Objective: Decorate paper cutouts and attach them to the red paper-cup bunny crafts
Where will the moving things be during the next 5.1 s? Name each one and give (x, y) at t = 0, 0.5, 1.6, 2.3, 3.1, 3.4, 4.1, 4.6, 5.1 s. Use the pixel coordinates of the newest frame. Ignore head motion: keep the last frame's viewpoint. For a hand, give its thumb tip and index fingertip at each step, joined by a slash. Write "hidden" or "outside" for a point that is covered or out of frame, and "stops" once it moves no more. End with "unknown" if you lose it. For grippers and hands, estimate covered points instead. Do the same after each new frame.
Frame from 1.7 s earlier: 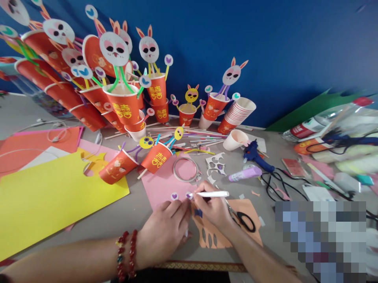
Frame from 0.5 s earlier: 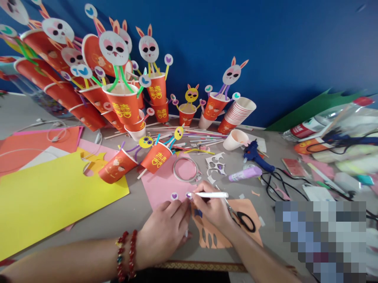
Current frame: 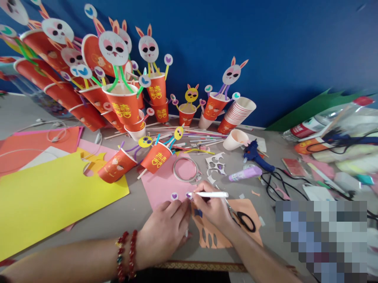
white marker with purple tip: (210, 195) (211, 194) (216, 192) (214, 192) (212, 193) (212, 193) (212, 193) (217, 190) (227, 194)
left hand: (193, 234)/(192, 206) (192, 234)/(192, 206) (192, 233)/(190, 208) (192, 233)/(190, 208) (192, 233)/(191, 207) (192, 234)/(191, 207) (193, 234)/(191, 207) (192, 234)/(190, 207) (194, 241)/(188, 232)
right hand: (194, 193)/(197, 198) (195, 193)/(197, 197) (199, 191)/(202, 197) (199, 191)/(202, 197) (198, 192)/(201, 198) (198, 192)/(201, 198) (197, 193)/(200, 200) (199, 185)/(200, 188) (212, 185)/(210, 188)

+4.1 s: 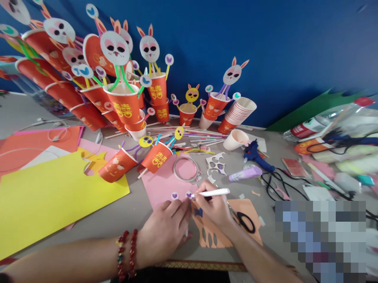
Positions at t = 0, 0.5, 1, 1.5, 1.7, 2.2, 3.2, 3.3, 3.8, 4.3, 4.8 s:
white marker with purple tip: (212, 193) (217, 190) (227, 193) (236, 215) (232, 224) (213, 223) (215, 196) (210, 182) (214, 156) (207, 155) (207, 155)
left hand: (193, 234)/(191, 207) (192, 234)/(190, 207) (194, 241)/(188, 232) (192, 231)/(184, 233) (194, 228)/(188, 232) (195, 239)/(193, 229) (198, 214)/(197, 212) (192, 198)/(190, 196) (207, 161)/(211, 153) (182, 202)/(182, 199) (184, 203)/(187, 194)
right hand: (197, 193)/(201, 199) (200, 185)/(200, 188) (212, 185)/(210, 188) (223, 216)/(218, 223) (218, 227)/(219, 234) (201, 230)/(201, 232) (208, 207)/(202, 194) (218, 201)/(209, 189) (218, 214)/(212, 215) (201, 203)/(194, 201) (199, 200)/(192, 196)

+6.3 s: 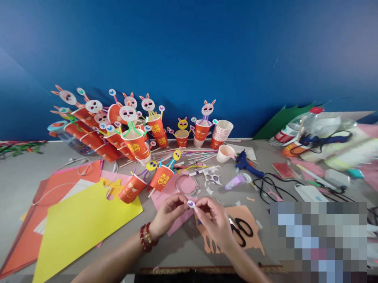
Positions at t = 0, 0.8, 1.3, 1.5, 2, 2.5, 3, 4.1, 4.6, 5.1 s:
left hand: (189, 205)/(188, 206) (185, 203)/(184, 207) (185, 202)/(184, 207) (185, 203)/(183, 208) (187, 204)/(184, 206) (184, 203)/(183, 206) (184, 203)/(183, 206) (182, 206)/(184, 210) (182, 209)/(185, 211) (183, 210)/(186, 212)
right hand: (197, 206)/(196, 211) (194, 214)/(190, 215) (195, 205)/(194, 208) (192, 206)/(195, 212) (192, 202)/(196, 208) (190, 202)/(194, 210) (193, 205)/(190, 205) (193, 207)/(189, 211) stops

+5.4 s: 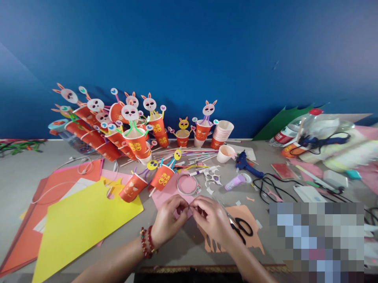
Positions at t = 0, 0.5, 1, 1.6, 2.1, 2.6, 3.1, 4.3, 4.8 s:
left hand: (184, 209)/(187, 211) (186, 210)/(188, 213) (186, 201)/(183, 206) (187, 203)/(184, 206) (186, 203)/(184, 205) (185, 200)/(184, 204) (187, 203)/(185, 207) (189, 198)/(189, 203) (188, 200)/(188, 206)
right hand: (194, 206)/(191, 211) (195, 209)/(194, 214) (210, 196)/(212, 203) (200, 208)/(194, 212) (196, 208)/(190, 208) (195, 200)/(199, 204) (192, 207)/(195, 211) (195, 202)/(199, 207) (193, 203)/(197, 208)

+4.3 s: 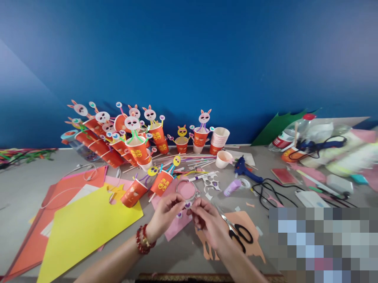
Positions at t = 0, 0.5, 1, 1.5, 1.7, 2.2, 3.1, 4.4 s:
round cutout with purple heart: (188, 204) (188, 205) (191, 201) (200, 197) (207, 192) (207, 188) (201, 186) (203, 187)
red cup with yellow bunny and blue straw arms: (162, 183) (162, 183) (164, 179) (168, 191) (175, 206) (183, 215) stops
left hand: (186, 201)/(186, 207) (185, 203)/(186, 210) (167, 180)/(158, 163) (170, 188)/(163, 170) (178, 201)/(169, 182) (186, 209)/(174, 188) (186, 209)/(173, 188) (187, 212)/(172, 189)
right hand: (192, 205)/(196, 211) (190, 206)/(193, 211) (193, 201)/(194, 208) (200, 197)/(201, 205) (206, 196)/(207, 200) (206, 192)/(209, 199) (202, 190)/(205, 195) (200, 190)/(201, 196)

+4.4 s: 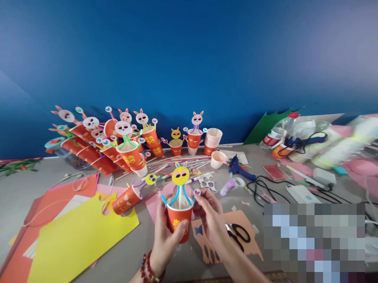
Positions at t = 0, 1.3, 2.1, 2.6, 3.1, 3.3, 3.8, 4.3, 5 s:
round cutout with purple heart: (197, 193) (196, 192) (169, 187) (178, 194) (176, 192) (166, 189) stops
round cutout with purple heart: hidden hidden (176, 219) (181, 227) (187, 219) stops
red cup with yellow bunny and blue straw arms: (180, 222) (179, 221) (153, 216) (162, 218) (159, 212) (155, 210) stops
left hand: (183, 217)/(168, 195) (183, 217)/(168, 194) (156, 211)/(147, 195) (166, 212)/(158, 198) (166, 220)/(164, 210) (181, 227)/(182, 231) (183, 223)/(182, 228) (181, 224)/(183, 228) (181, 225)/(185, 228)
right hand: (195, 193)/(197, 199) (198, 196)/(194, 193) (183, 222)/(175, 221) (187, 227)/(182, 227) (196, 221)/(192, 224) (197, 226)/(191, 228) (196, 226)/(188, 228) (189, 221)/(185, 222) (190, 221)/(185, 225)

